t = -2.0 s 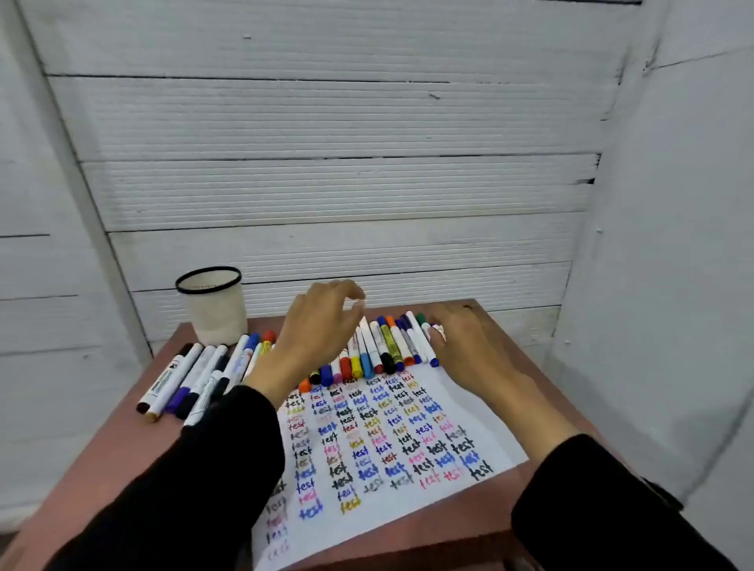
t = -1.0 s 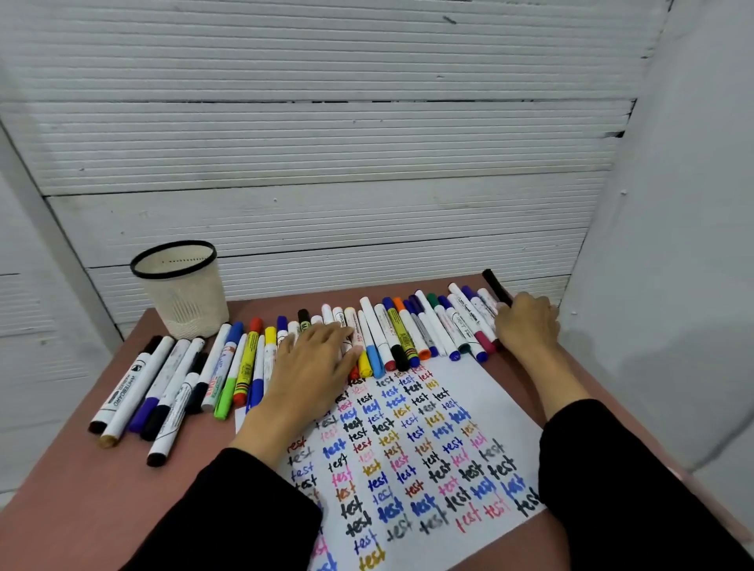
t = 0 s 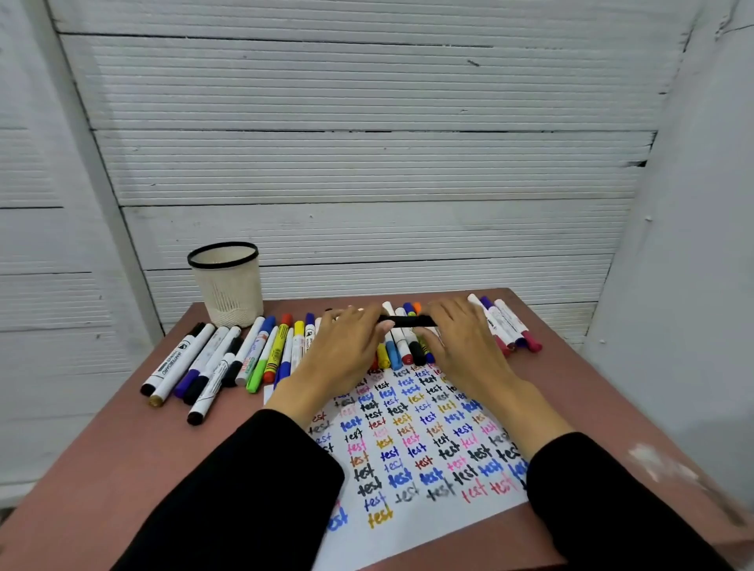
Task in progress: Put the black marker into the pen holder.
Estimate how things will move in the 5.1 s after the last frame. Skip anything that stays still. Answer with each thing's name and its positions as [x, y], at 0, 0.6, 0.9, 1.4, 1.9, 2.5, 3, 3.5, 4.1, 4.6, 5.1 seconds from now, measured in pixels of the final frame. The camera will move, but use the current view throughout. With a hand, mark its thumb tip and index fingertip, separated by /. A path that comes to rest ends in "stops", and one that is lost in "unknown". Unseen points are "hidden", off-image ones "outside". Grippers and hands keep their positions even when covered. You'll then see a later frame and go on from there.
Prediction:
black marker: [408, 321] [404, 339] [409, 338] [406, 342] [405, 335] [470, 312] [452, 340] [445, 349] [436, 334] [421, 339] [494, 325]
left hand: [389, 315]/[385, 331] [383, 309]/[366, 353] [383, 305]/[371, 338] [383, 305]/[362, 351] [379, 291]/[362, 339] [390, 312]/[383, 322] [394, 372]/[352, 334] [387, 361]/[355, 326] [383, 344]/[355, 316] [348, 323]/[323, 316] [392, 366]/[360, 334]
right hand: [418, 327]/[421, 317] [396, 338]/[412, 344] [403, 336]/[413, 344] [396, 337]/[404, 350] [395, 333]/[393, 334] [456, 310]/[461, 295] [426, 333]/[428, 323] [411, 358]/[414, 335] [408, 342]/[407, 319] [391, 353]/[396, 320] [467, 310]/[455, 318]

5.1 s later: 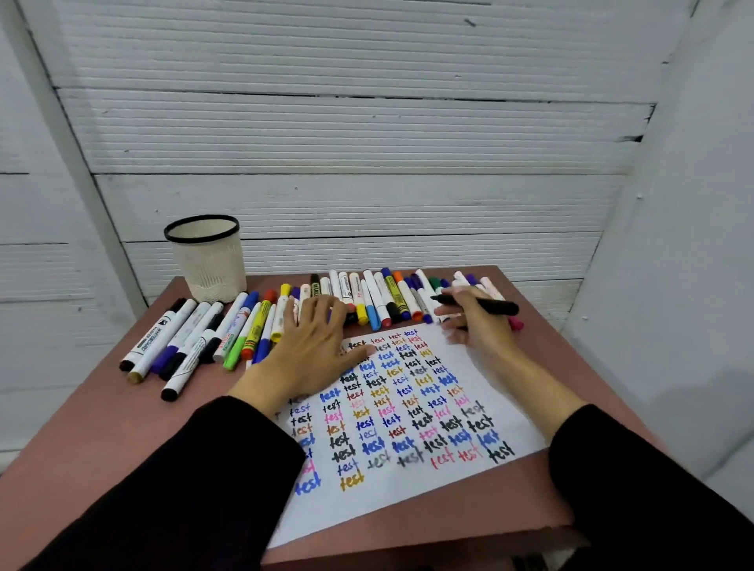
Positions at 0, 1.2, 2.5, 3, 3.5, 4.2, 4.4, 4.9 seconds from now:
black marker: [477, 304] [448, 299] [455, 295] [510, 304] [489, 303] [458, 283] [446, 290] [437, 295]
left hand: [374, 344]/[344, 312] [381, 335]/[347, 297] [378, 339]/[352, 302] [379, 339]/[351, 303] [379, 333]/[352, 310] [371, 314]/[365, 309] [369, 315]/[370, 311] [369, 306]/[374, 306]
right hand: [451, 289]/[440, 296] [416, 314]/[430, 324] [424, 314]/[444, 321] [518, 291]/[516, 293] [482, 288]/[492, 299] [403, 289]/[409, 299] [418, 271]/[395, 289] [410, 283]/[411, 297]

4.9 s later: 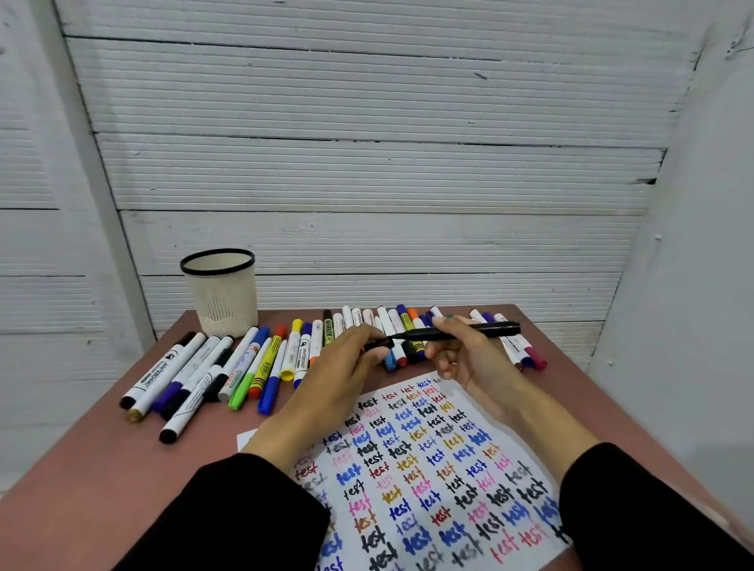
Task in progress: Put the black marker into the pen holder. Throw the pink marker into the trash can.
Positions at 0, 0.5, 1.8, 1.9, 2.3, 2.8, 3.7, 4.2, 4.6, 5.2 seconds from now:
black marker: [457, 332] [446, 340] [370, 354] [368, 353] [362, 321] [182, 218] [227, 280] stops
white marker with pink cap: [521, 341] [521, 341] [521, 341] [521, 341] [521, 341] [521, 341] [521, 341] [521, 341] [530, 340] [464, 319]
left hand: [384, 343]/[390, 343] [394, 351]/[398, 353] [338, 301]/[334, 338] [346, 304]/[336, 339] [333, 289]/[338, 297] [175, 184]/[176, 186] [333, 303]/[337, 287] [409, 400]/[403, 350] [415, 395]/[406, 346] [407, 350]/[405, 333]
right hand: [428, 319]/[429, 334] [418, 333]/[437, 346] [390, 359]/[396, 376] [396, 353]/[401, 375] [404, 335]/[388, 330] [339, 351]/[341, 333] [424, 342]/[401, 318] [548, 341]/[535, 332] [535, 354]/[530, 339] [482, 335]/[475, 327]

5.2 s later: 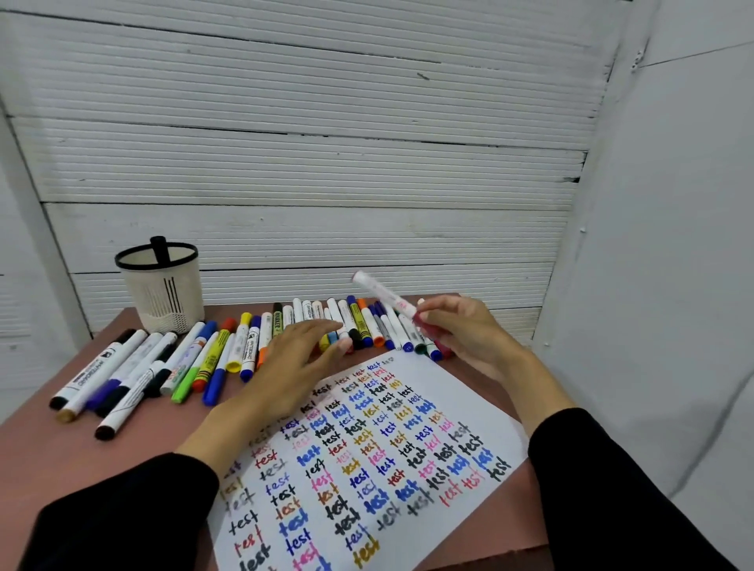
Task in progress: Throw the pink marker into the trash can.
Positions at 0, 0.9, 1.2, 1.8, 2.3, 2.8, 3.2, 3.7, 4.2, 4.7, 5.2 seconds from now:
white marker with pink cap: [398, 304] [353, 346] [378, 315] [362, 353] [400, 352] [427, 325] [422, 331] [422, 330] [424, 330] [424, 330] [395, 325]
left hand: [349, 335]/[350, 321] [365, 359]/[346, 339] [345, 327]/[341, 321] [337, 322]/[336, 363] [331, 318]/[336, 319] [331, 358]/[344, 343] [332, 350]/[344, 345] [334, 357]/[345, 341] [336, 354]/[347, 340] [337, 359]/[347, 340] [343, 350]/[345, 341]
right hand: [420, 320]/[415, 312] [367, 327]/[366, 347] [419, 287]/[416, 314] [342, 346]/[368, 376] [383, 326]/[371, 327] [399, 333]/[403, 331] [393, 346]/[405, 351] [396, 345]/[410, 350] [399, 343]/[415, 349] [401, 343]/[415, 349] [399, 315]/[381, 321]

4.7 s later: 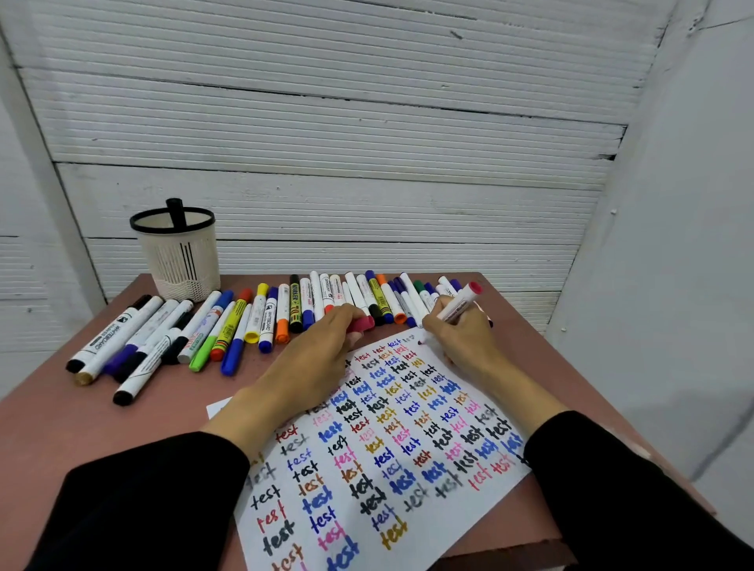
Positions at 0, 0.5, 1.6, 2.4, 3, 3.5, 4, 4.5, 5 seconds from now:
white marker with pink cap: [454, 307] [428, 301] [376, 309] [667, 356] [630, 560] outside outside stops
left hand: [358, 334]/[369, 315] [365, 325]/[367, 316] [344, 293]/[351, 321] [662, 361]/[650, 367] [639, 396]/[623, 411] [641, 396]/[625, 417] [679, 456]/[681, 460] [647, 568]/[648, 570] outside
right hand: [425, 320]/[440, 327] [427, 291]/[406, 297] [400, 305]/[394, 313] outside [681, 550]/[677, 557] outside/[643, 560] outside outside outside

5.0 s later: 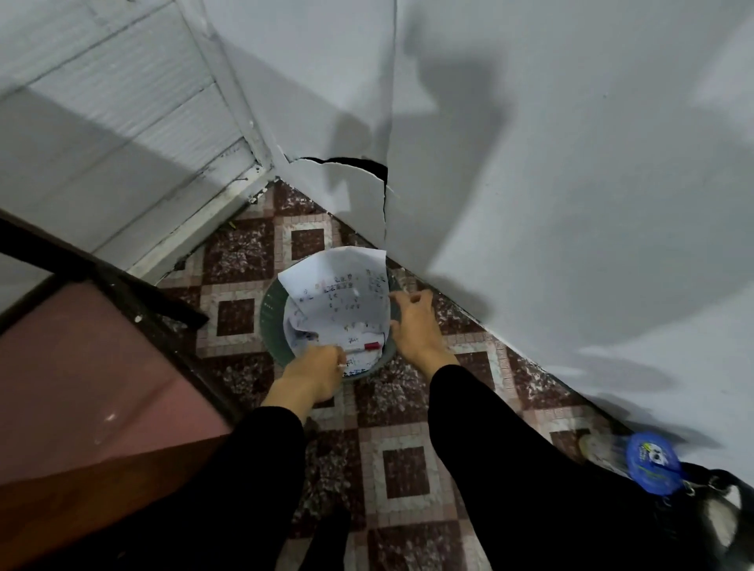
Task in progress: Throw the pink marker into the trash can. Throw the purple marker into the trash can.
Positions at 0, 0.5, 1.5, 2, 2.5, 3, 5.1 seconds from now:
green trash can with paper inside: [332, 316] [335, 321] [323, 414] [323, 414] [323, 414] hidden hidden
left hand: [337, 366]/[343, 361] [329, 394]/[342, 383] [295, 386]/[302, 390] [122, 120]/[168, 80] unknown
right hand: [397, 323]/[393, 296] [403, 336]/[398, 322] [396, 347]/[388, 342] [357, 120]/[346, 129] unknown

